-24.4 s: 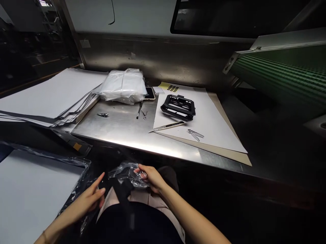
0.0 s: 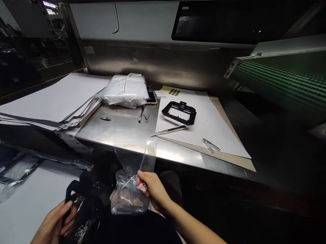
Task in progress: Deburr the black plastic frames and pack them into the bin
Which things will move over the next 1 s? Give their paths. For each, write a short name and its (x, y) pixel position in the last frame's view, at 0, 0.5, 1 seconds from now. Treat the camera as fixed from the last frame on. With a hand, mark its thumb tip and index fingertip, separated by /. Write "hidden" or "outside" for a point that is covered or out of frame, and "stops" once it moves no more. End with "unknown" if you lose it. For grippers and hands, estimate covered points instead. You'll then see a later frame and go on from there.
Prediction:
black plastic frame: (87, 207) (126, 216) (125, 211)
clear plastic bag: (132, 182) (130, 173) (139, 193)
left hand: (76, 201)/(79, 205) (116, 189)/(113, 203) (115, 195)/(116, 197)
right hand: (136, 169)/(137, 184) (138, 181)/(142, 186) (118, 211)/(111, 217)

